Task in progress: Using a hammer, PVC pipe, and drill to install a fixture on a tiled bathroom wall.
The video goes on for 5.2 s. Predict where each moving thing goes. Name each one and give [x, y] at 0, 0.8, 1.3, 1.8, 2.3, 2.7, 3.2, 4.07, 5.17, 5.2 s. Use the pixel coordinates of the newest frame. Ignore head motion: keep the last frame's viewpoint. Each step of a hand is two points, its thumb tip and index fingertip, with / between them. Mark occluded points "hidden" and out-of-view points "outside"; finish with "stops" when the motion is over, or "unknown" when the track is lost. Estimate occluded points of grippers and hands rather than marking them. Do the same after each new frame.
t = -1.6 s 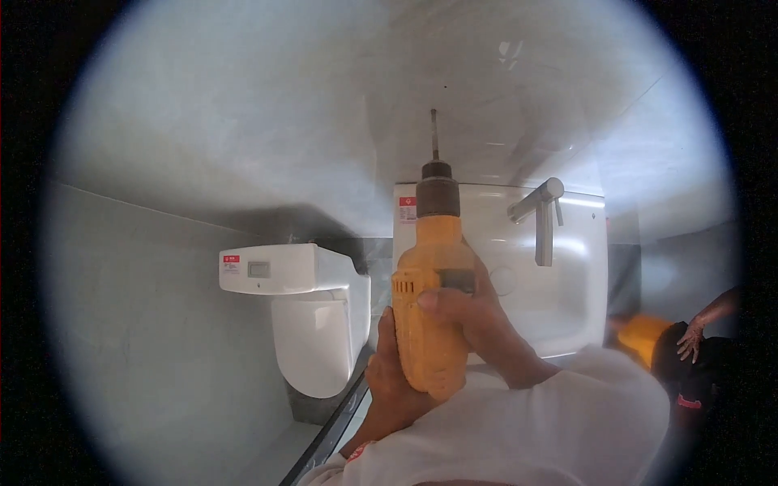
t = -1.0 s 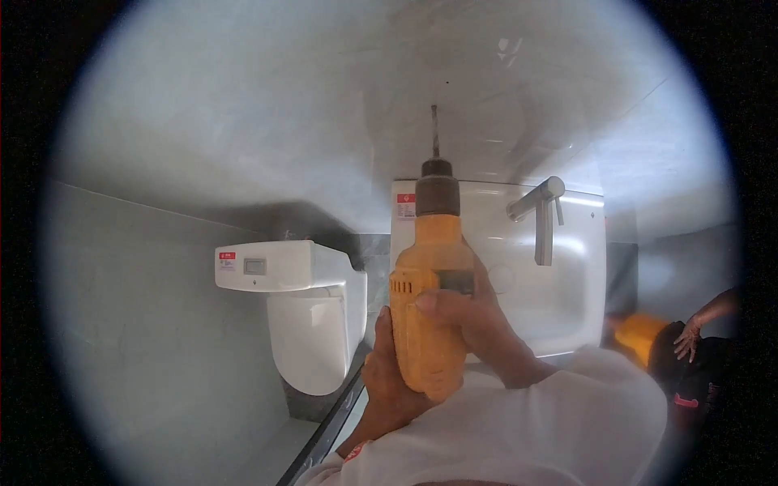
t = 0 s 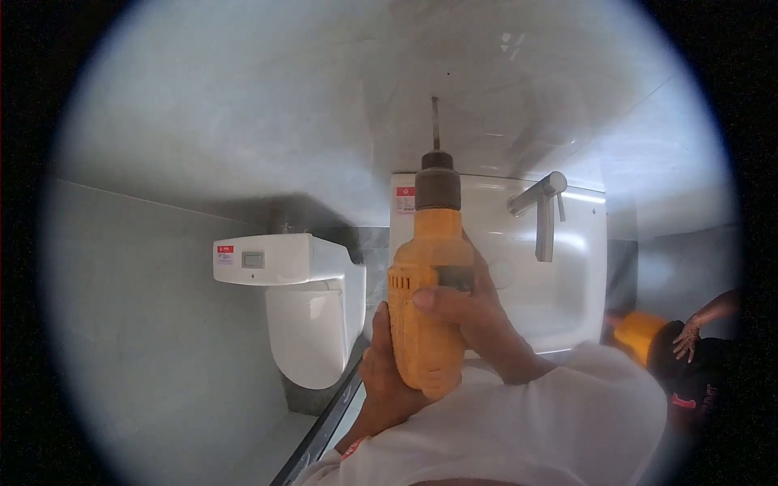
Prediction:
yellow power drill: [433, 275] [418, 264] [449, 398] [498, 479] [533, 459] [546, 452] [544, 447] [466, 429] [421, 266] [418, 265]
left hand: [453, 358]/[381, 304] [442, 346]/[373, 292] [453, 427]/[409, 400] outside/[475, 477] [525, 485]/[521, 464] [539, 479]/[535, 459] [538, 473]/[532, 452] [449, 441]/[424, 435] [411, 328]/[381, 288] [408, 328]/[379, 288]
right hand: [416, 292]/[422, 234] [408, 272]/[408, 227] [467, 400]/[447, 378] [527, 473]/[513, 465] [560, 437]/[551, 436] [571, 431]/[562, 427] [567, 427]/[558, 423] [467, 444]/[478, 428] [422, 287]/[420, 227] [419, 285]/[418, 227]

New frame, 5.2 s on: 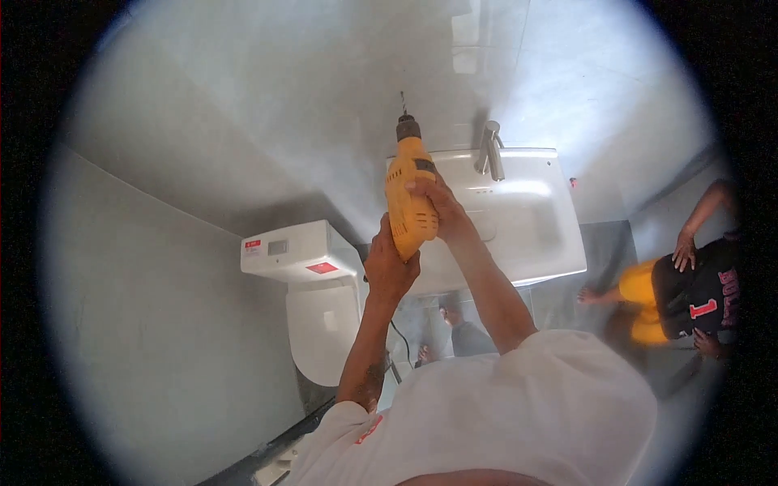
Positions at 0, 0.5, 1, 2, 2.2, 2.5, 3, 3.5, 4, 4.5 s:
yellow power drill: [411, 186] [411, 184] [413, 174] [424, 173] [419, 174] [423, 174] [423, 190] [426, 196] [426, 201] [429, 203]
left hand: [413, 250]/[387, 211] [410, 248]/[386, 209] [411, 250]/[384, 205] [430, 224]/[400, 190] [429, 226]/[403, 197] [430, 224]/[413, 201] [426, 248]/[416, 229] [426, 261]/[411, 235] [419, 260]/[407, 240] [425, 265]/[409, 244]
right hand: [412, 186]/[406, 162] [410, 181]/[405, 157] [416, 190]/[441, 161] [415, 210]/[414, 200] [415, 213]/[413, 206] [409, 210]/[411, 202] [400, 223]/[399, 218] [399, 222]/[400, 222] [408, 225]/[408, 227] [402, 226]/[407, 239]

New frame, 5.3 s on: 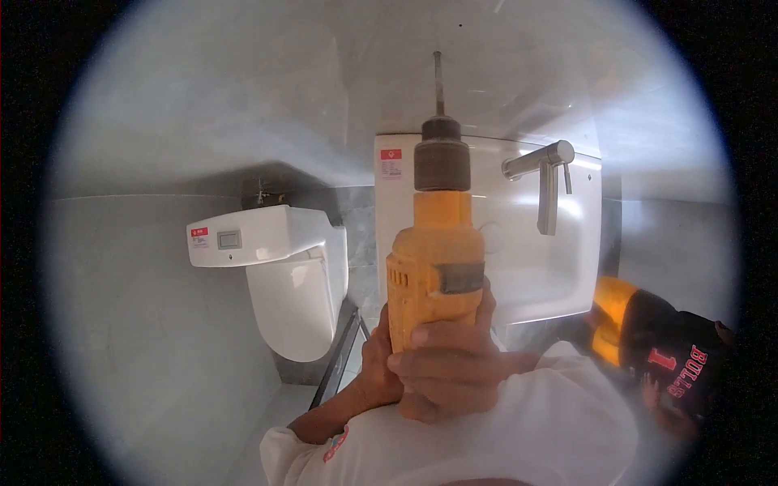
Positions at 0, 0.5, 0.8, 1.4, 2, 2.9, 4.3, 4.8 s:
yellow power drill: [438, 258] [438, 258] [439, 258] [435, 257] [436, 259] [434, 266] [440, 341] [553, 372]
left hand: [431, 349]/[407, 296] [434, 342]/[414, 292] [410, 372]/[410, 315] [393, 335]/[410, 294] [428, 337]/[412, 298] [425, 326]/[420, 312] [442, 388]/[405, 377] [530, 405]/[507, 385]
right hand: [414, 341]/[413, 351] [413, 346]/[415, 354] [413, 355]/[414, 362] [401, 371]/[412, 374] [415, 314]/[465, 282] [411, 294]/[455, 275] [475, 326]/[428, 329] [588, 361]/[551, 356]

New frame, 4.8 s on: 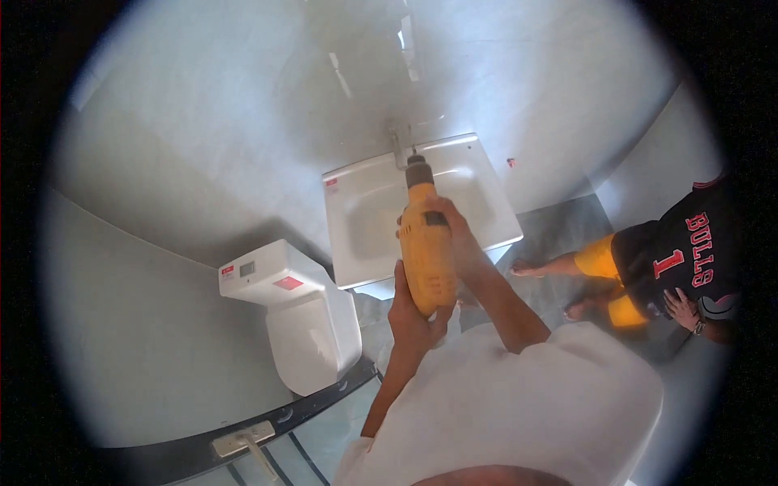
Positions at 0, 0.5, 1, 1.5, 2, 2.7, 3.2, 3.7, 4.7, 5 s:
yellow power drill: [427, 231] [484, 153] [485, 143] [490, 143] [493, 138] [488, 139] [494, 141] stops
left hand: [451, 296]/[400, 260] [498, 203]/[460, 175] [508, 192]/[462, 167] [513, 191]/[469, 166] [527, 192]/[474, 166] [523, 197]/[474, 161] [527, 194]/[474, 163] [520, 204]/[470, 171] [528, 203]/[471, 172] [527, 208]/[470, 175]
right hand: [432, 197]/[409, 213] [492, 124]/[472, 136] [490, 114]/[470, 130] [495, 114]/[476, 130] [500, 110]/[480, 124] [498, 115]/[474, 125] [502, 120]/[472, 129] stops

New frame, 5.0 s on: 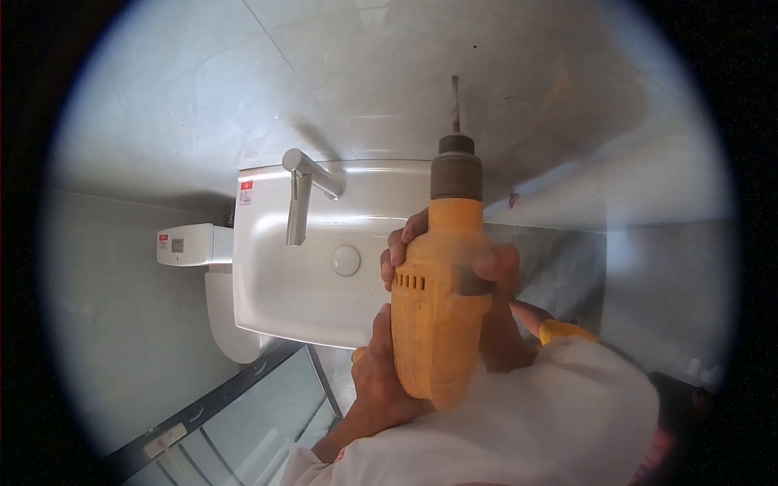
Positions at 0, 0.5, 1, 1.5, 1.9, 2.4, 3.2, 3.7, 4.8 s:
left hand: [458, 375]/[385, 303] [459, 379]/[395, 305] [461, 379]/[393, 306] [458, 376]/[394, 309] [462, 372]/[397, 308] [460, 373]/[392, 308] [455, 371]/[390, 308] [455, 372]/[393, 312] [461, 368]/[404, 308]
right hand: [487, 258]/[412, 230] [492, 262]/[417, 227] [487, 265]/[413, 228] [482, 265]/[412, 229] [484, 265]/[413, 227] [480, 266]/[410, 229] [479, 266]/[409, 224] [478, 269]/[407, 226] [477, 272]/[412, 238]

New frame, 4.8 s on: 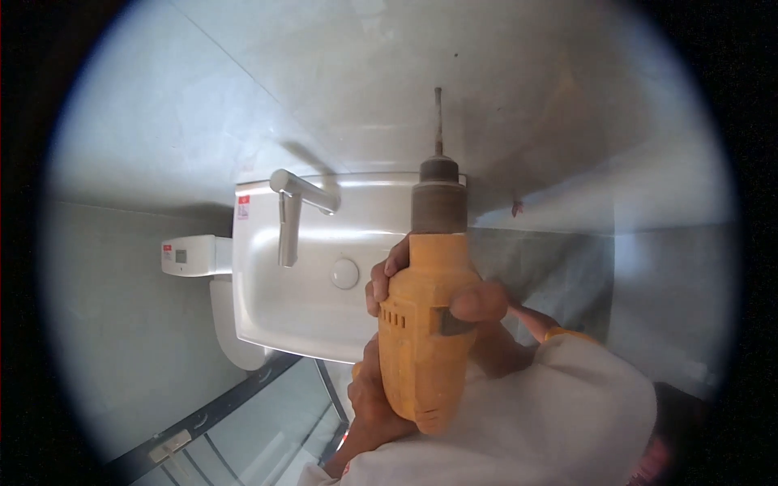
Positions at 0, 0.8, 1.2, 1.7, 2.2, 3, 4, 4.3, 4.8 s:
yellow power drill: [430, 301] [420, 297] [416, 305] [443, 312] [422, 306] [436, 301] [435, 289] stops
left hand: [454, 387]/[397, 327] [443, 373]/[368, 327] [434, 371]/[358, 333] [460, 392]/[372, 344] [454, 404]/[348, 350] [450, 369]/[399, 320] [443, 364]/[422, 330] [459, 373]/[421, 333] [454, 372]/[421, 328]
right hand: [462, 302]/[398, 264] [467, 256]/[388, 232] [471, 263]/[389, 245] [477, 260]/[395, 264] [456, 289]/[381, 272] [437, 317]/[394, 263] [436, 315]/[391, 273] [444, 304]/[394, 270] [452, 310]/[400, 268]

